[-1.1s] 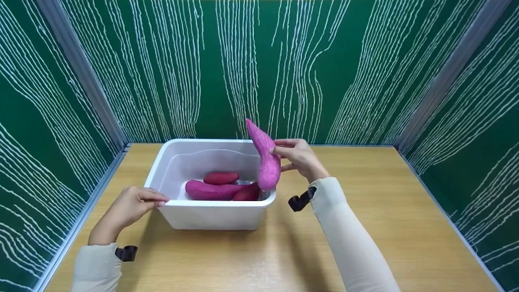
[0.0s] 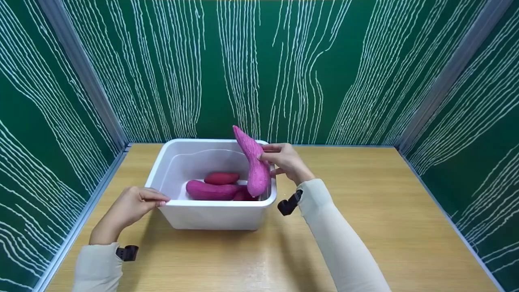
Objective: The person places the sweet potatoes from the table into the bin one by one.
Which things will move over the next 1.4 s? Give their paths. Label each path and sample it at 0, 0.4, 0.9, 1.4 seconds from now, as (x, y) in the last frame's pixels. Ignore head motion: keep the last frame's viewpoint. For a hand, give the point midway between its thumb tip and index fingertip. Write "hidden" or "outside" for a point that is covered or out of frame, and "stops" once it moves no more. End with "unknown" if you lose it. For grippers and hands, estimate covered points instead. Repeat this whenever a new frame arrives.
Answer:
large pointed purple sweet potato: (255, 161) (255, 161) (239, 175) (211, 187)

